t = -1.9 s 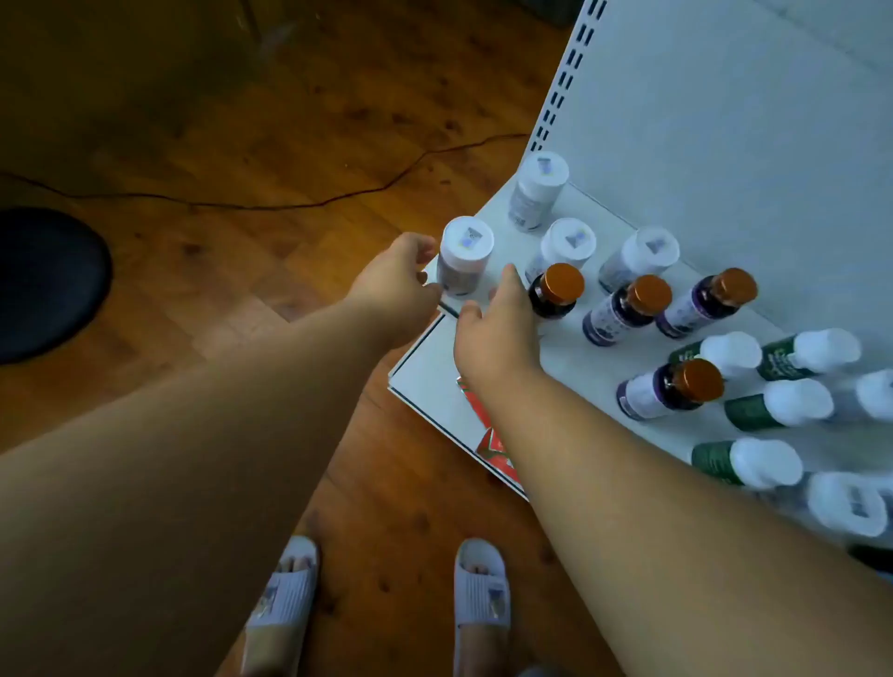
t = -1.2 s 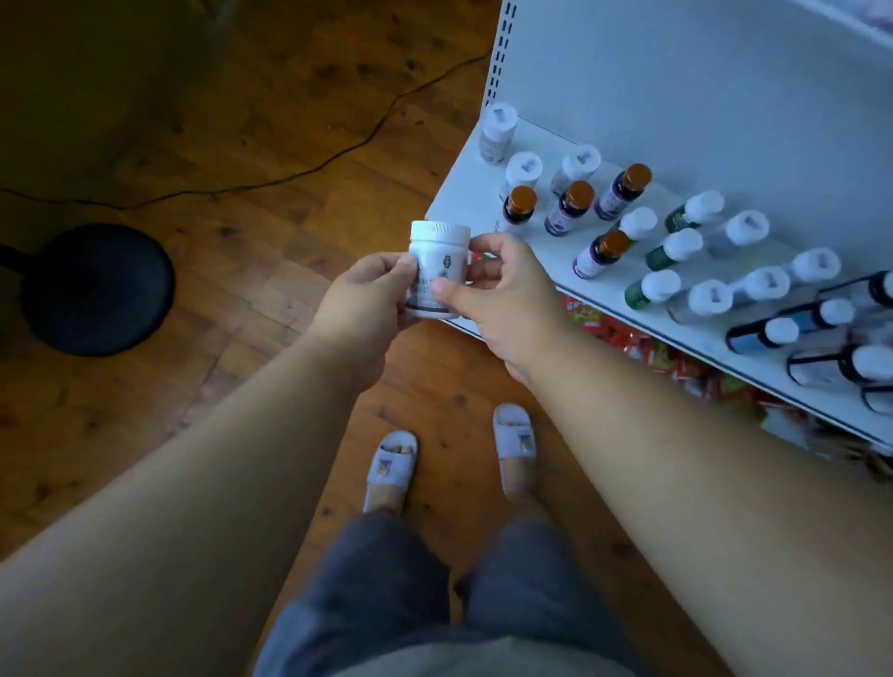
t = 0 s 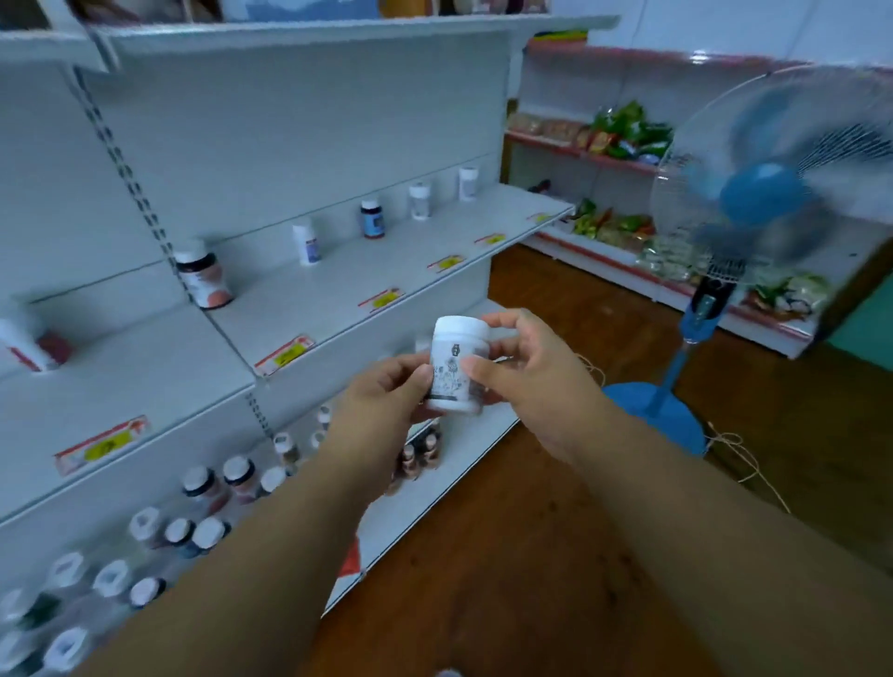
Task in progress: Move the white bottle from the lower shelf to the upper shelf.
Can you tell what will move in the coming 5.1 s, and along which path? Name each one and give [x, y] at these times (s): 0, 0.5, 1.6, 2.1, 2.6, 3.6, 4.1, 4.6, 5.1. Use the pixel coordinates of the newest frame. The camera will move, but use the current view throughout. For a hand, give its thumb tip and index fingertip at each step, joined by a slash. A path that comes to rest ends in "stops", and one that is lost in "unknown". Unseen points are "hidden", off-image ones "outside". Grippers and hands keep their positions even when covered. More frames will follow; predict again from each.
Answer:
white bottle: [458, 363] [608, 234] [505, 180] [484, 171] stops
left hand: [423, 372]/[443, 366] [585, 241]/[593, 242] [504, 186]/[503, 185] [499, 186]/[489, 177] [502, 188]/[493, 178] outside outside outside outside
right hand: [463, 363]/[476, 324] [615, 225]/[624, 208] [509, 185]/[504, 170] [489, 177]/[483, 162] [506, 181]/[501, 163] [144, 614]/[72, 603] outside outside outside

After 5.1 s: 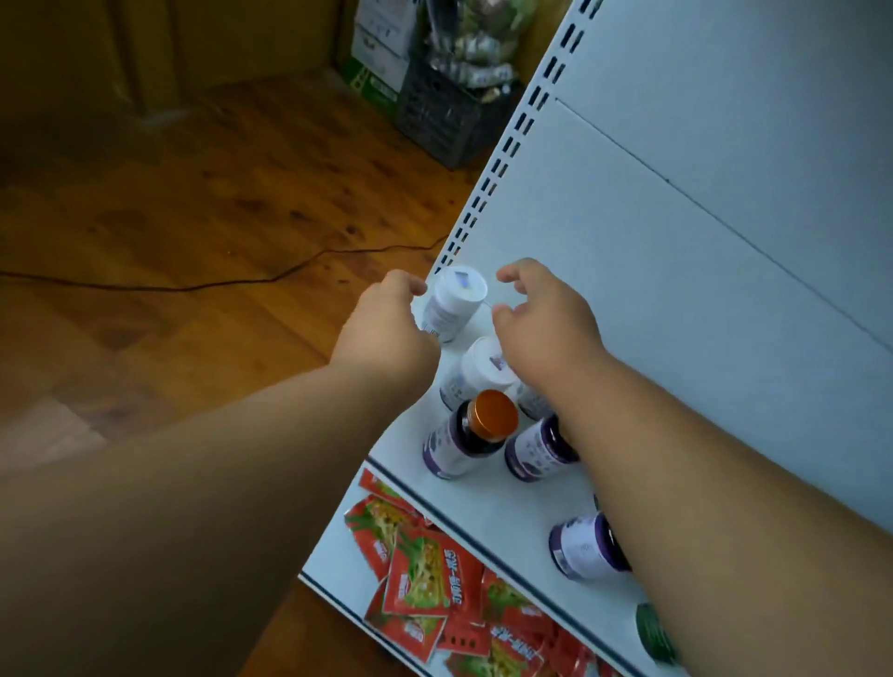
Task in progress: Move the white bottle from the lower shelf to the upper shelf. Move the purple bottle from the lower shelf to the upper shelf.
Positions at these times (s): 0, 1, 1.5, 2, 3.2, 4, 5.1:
white bottle: [452, 302] outside hidden hidden hidden hidden hidden
right hand: [501, 302]/[496, 272] outside unknown

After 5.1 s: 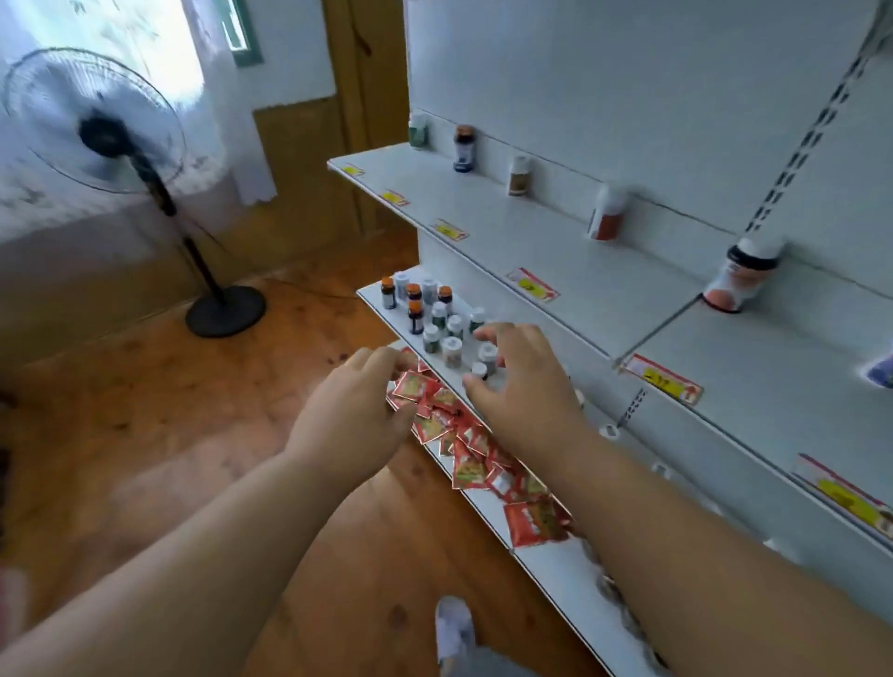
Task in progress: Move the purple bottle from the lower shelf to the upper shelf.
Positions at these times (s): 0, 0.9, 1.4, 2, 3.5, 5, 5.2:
purple bottle with orange cap: [388, 293] [388, 293] [388, 293] [336, 270] [469, 162] [477, 167] [477, 167]
left hand: [415, 403]/[411, 365] [318, 254]/[326, 249] [368, 290]/[377, 283] [328, 268]/[329, 271] [454, 157]/[458, 160] [335, 218]/[347, 212] [352, 257]/[364, 252]
right hand: [464, 373]/[471, 335] [336, 257]/[346, 246] [389, 303]/[395, 293] [334, 269]/[345, 264] [462, 163]/[475, 157] [340, 224]/[351, 217] [355, 266]/[369, 261]

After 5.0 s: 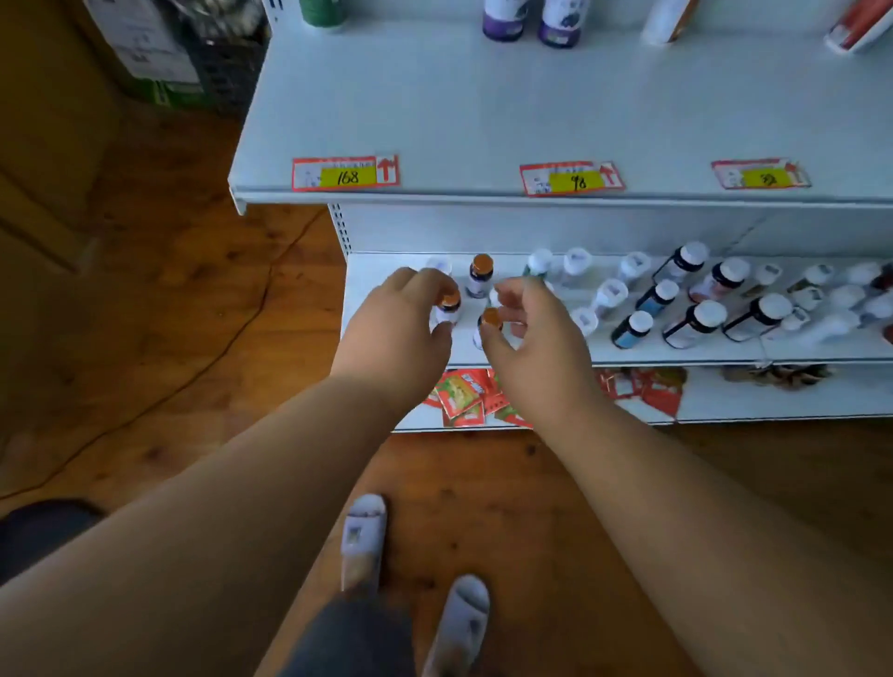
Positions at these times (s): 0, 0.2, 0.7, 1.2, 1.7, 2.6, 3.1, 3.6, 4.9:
white bottle: [437, 267] [437, 267] [437, 267] [407, 366] outside outside outside outside outside
left hand: [441, 318]/[451, 284] [427, 345]/[433, 318] [395, 320]/[378, 299] [407, 347]/[414, 351] [820, 443]/[797, 410] outside outside outside outside
right hand: [483, 321]/[491, 288] [452, 352]/[461, 324] [412, 327]/[415, 308] [427, 363]/[431, 350] [866, 447]/outside outside outside outside outside

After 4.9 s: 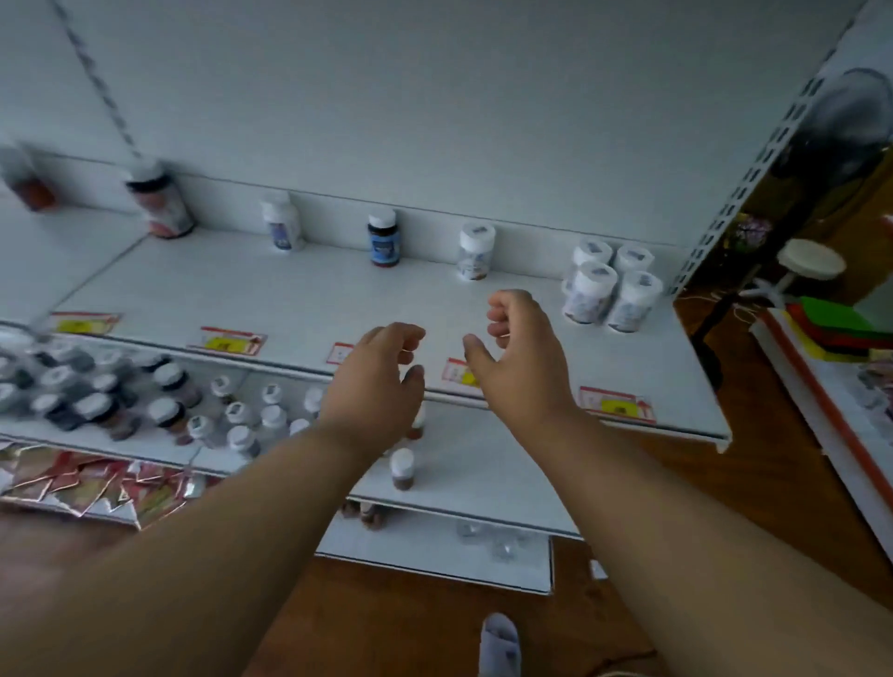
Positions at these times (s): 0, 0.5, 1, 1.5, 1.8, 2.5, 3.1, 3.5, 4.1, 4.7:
left hand: [414, 366]/[420, 333] outside outside outside outside outside outside outside outside outside
right hand: [466, 339]/[486, 304] outside outside outside outside outside outside outside outside outside

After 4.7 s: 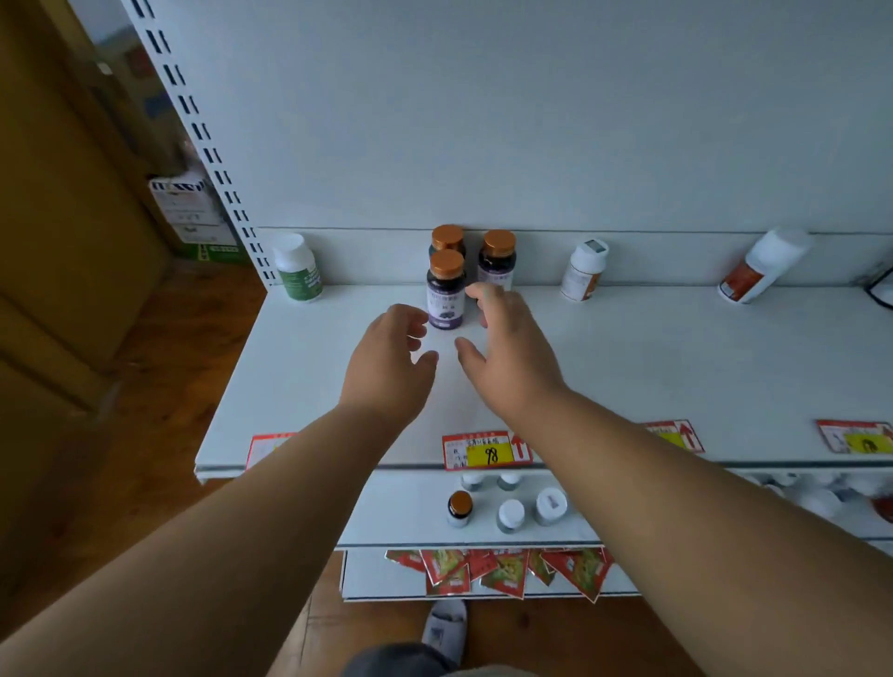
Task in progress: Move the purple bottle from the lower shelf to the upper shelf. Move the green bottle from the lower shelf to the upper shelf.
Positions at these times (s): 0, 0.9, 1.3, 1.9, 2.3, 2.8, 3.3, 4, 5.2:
purple bottle with orange cap: [459, 508] [459, 508] [460, 507] [515, 634] [567, 510] [539, 333] [503, 297] [449, 333] hidden
left hand: [432, 350]/[423, 321] [427, 560]/[435, 534] [445, 517]/[449, 497] [484, 645]/[497, 616] [534, 545]/[550, 492] [523, 353]/[524, 332] [482, 334]/[475, 306] [380, 492]/[397, 445] [403, 460]/[404, 451]
right hand: [462, 340]/[471, 287] [456, 573]/[468, 544] [466, 526]/[469, 507] [542, 642]/[554, 599] [570, 501]/[605, 423] [537, 339]/[549, 282] [501, 311]/[534, 268] [409, 485]/[438, 439] [401, 482]/[409, 474]

